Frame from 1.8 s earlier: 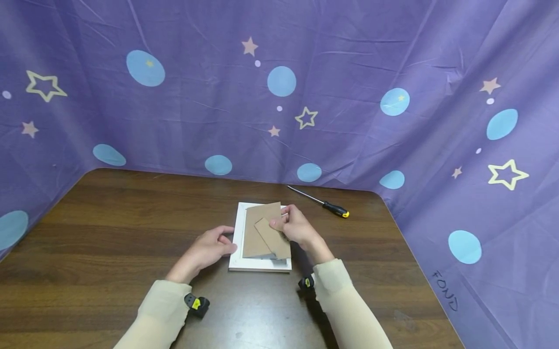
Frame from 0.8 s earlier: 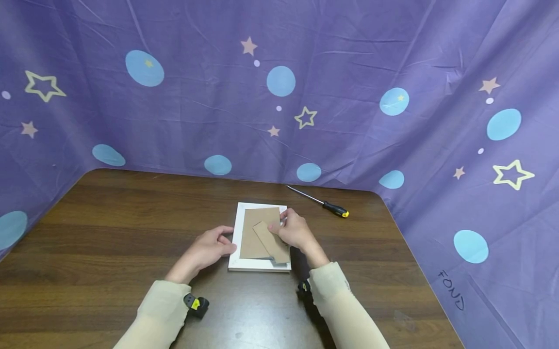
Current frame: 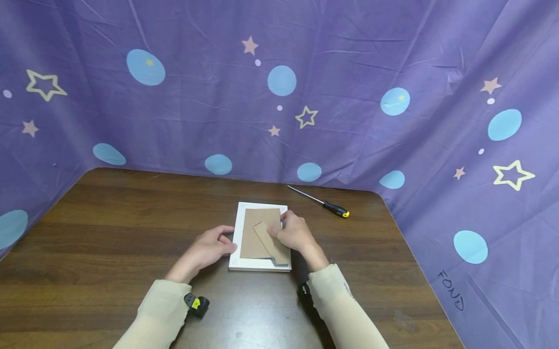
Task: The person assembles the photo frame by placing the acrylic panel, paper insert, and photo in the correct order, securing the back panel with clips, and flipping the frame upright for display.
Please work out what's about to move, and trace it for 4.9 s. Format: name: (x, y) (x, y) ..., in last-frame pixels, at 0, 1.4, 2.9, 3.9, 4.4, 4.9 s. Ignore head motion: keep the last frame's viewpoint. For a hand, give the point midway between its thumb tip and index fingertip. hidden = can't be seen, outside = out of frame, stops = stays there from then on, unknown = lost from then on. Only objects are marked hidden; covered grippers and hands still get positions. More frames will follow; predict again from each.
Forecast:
right hand: (269, 224) (267, 222) (264, 221) (264, 221) (264, 222) (293, 205)

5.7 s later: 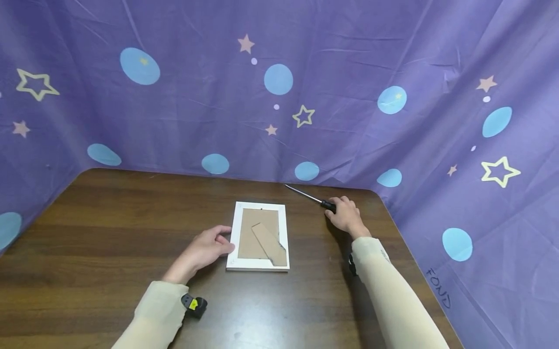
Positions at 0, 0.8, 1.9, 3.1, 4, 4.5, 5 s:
black and yellow screwdriver: (320, 202) (319, 202) (323, 195) (305, 195) (300, 196) (297, 191) (292, 190)
right hand: (321, 205) (320, 206) (319, 196) (298, 197) (293, 198) (290, 193) (288, 189)

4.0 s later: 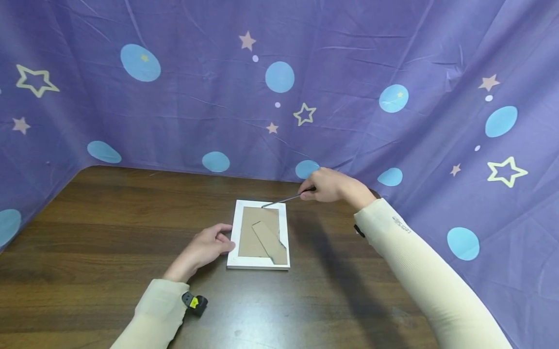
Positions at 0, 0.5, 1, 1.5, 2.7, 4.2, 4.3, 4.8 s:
black and yellow screwdriver: (300, 195) (297, 190) (293, 188) (291, 188) (289, 195) (281, 210) (279, 211) (276, 219)
right hand: (294, 197) (291, 192) (289, 188) (288, 190) (282, 198) (278, 214) (276, 215) (274, 223)

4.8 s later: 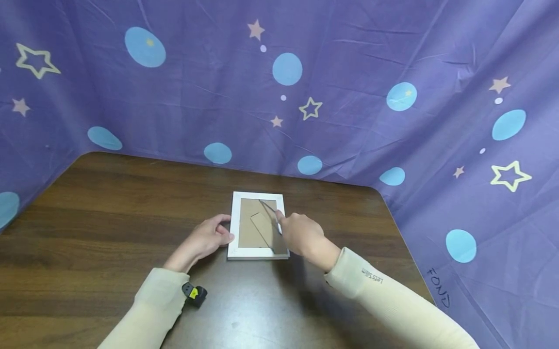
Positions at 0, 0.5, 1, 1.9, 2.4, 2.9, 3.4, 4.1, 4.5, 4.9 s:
black and yellow screwdriver: (278, 214) (275, 223) (275, 223) (296, 210) (296, 193) (293, 194) (285, 198) (274, 201) (273, 201) (263, 200)
right hand: (276, 219) (275, 227) (274, 228) (286, 213) (290, 200) (294, 197) (289, 198) (276, 202) (275, 203) (267, 197)

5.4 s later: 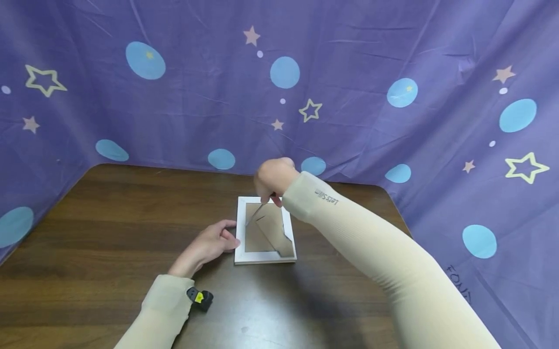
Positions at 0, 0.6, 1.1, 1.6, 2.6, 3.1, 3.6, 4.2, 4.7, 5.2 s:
black and yellow screwdriver: (264, 203) (275, 204) (280, 207) (272, 203) (265, 203) (274, 209) (279, 213) (283, 218) (286, 225) (286, 230)
right hand: (264, 201) (276, 208) (279, 213) (274, 205) (266, 203) (275, 212) (281, 218) (284, 225) (284, 233) (284, 240)

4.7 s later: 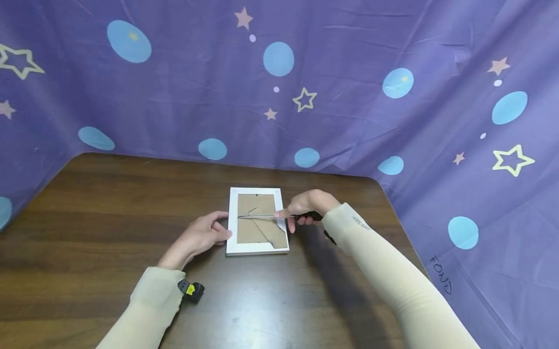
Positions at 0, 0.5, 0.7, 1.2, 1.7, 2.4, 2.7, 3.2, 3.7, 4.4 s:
black and yellow screwdriver: (279, 216) (279, 222) (280, 222) (280, 222) (280, 223) (293, 222) (300, 226) (300, 232) (298, 232) (295, 229)
right hand: (277, 224) (276, 231) (276, 231) (275, 231) (275, 232) (295, 227) (303, 230) (306, 235) (304, 234) (301, 232)

